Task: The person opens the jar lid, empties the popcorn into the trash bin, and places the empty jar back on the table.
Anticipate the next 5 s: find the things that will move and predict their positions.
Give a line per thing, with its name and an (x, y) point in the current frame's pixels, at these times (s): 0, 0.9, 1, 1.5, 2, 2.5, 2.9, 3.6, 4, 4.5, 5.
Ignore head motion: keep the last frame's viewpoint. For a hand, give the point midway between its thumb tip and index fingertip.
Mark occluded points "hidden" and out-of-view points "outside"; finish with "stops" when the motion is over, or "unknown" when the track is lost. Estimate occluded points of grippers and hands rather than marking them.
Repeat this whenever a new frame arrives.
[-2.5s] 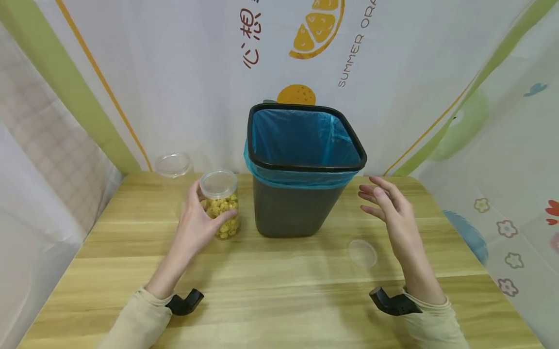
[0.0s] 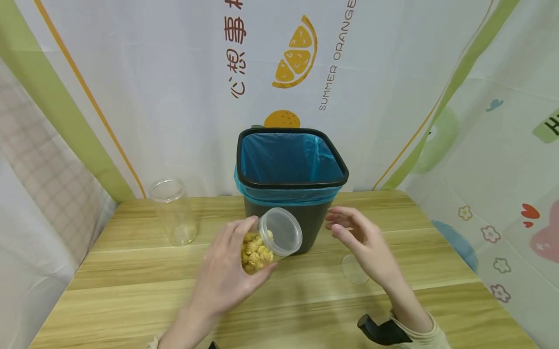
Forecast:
clear plastic jar: (260, 248) (273, 251) (273, 252) (267, 251) (267, 252) (266, 251) stops
clear plastic jar lid: (281, 231) (306, 242) (307, 243) (308, 242) (308, 246) stops
yellow popcorn: (255, 253) (273, 256) (273, 257) (262, 254) (262, 255) (259, 254) (257, 253) stops
left hand: (262, 244) (282, 252) stops
right hand: (328, 219) (309, 234) (307, 237) (301, 240) (299, 245) (304, 240) (301, 238) (299, 244) (301, 238) (298, 249) (302, 246)

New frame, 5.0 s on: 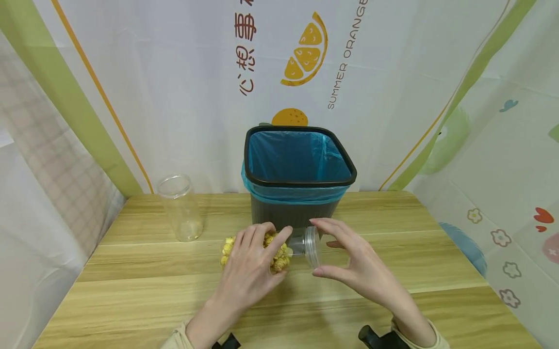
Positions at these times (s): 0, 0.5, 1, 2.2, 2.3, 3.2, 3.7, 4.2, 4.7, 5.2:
clear plastic jar lid: (313, 246) (312, 243) (312, 247) (328, 245) (332, 246) (360, 244) (375, 252) (386, 260) (388, 266) (389, 267)
right hand: (309, 245) (308, 241) (307, 250) (324, 247) (326, 248) (353, 243) (368, 248) (377, 259) (379, 267) (379, 262)

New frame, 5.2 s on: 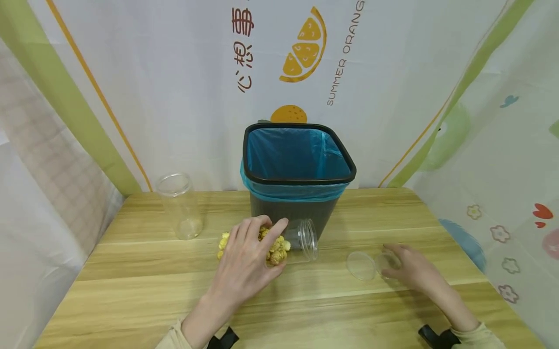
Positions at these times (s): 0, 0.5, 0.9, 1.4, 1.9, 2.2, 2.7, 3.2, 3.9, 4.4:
clear plastic jar: (267, 243) (268, 239) (263, 232) (256, 221) (245, 205) (241, 196) (233, 183) (228, 161) (225, 138) (229, 126)
yellow popcorn: (259, 245) (258, 242) (252, 234) (245, 223) (234, 206) (230, 198) (220, 185) (217, 164) (212, 139) (231, 130)
left hand: (281, 244) (282, 241) (278, 231) (275, 221) (265, 205) (260, 196) (255, 179) (249, 160) (242, 139) (246, 130)
right hand: (378, 260) (378, 234) (379, 210) (372, 186) (358, 165) (349, 160) (340, 158) (334, 162) stops

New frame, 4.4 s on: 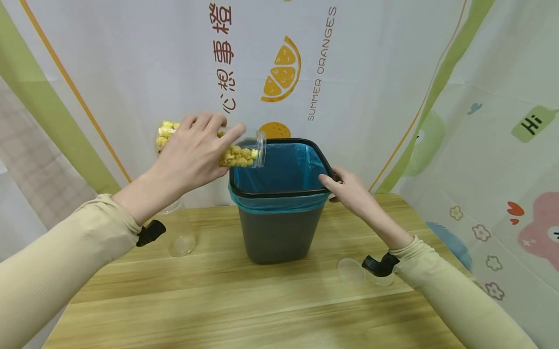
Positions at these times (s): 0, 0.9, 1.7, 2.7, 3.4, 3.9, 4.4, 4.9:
clear plastic jar: (212, 143) (223, 139) (225, 136) (233, 130) (227, 134) (217, 138) (223, 143) (216, 148)
yellow popcorn: (214, 147) (221, 142) (256, 160) (266, 188) hidden hidden hidden hidden
left hand: (228, 147) (237, 142) (239, 140) (244, 146) (241, 137) (234, 138) (228, 139) (217, 145)

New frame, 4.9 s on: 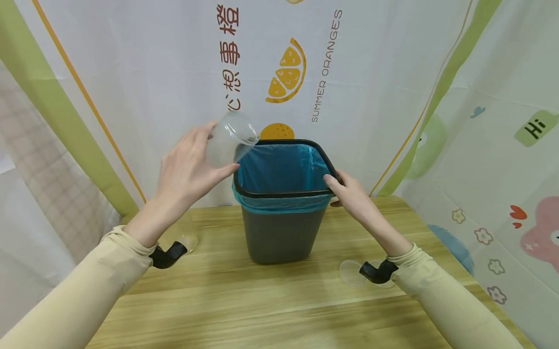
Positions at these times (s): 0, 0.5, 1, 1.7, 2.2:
clear plastic jar: (222, 147) (213, 164) (209, 183) (212, 206) (215, 217)
left hand: (223, 145) (210, 160) (205, 179) (209, 202) (213, 213)

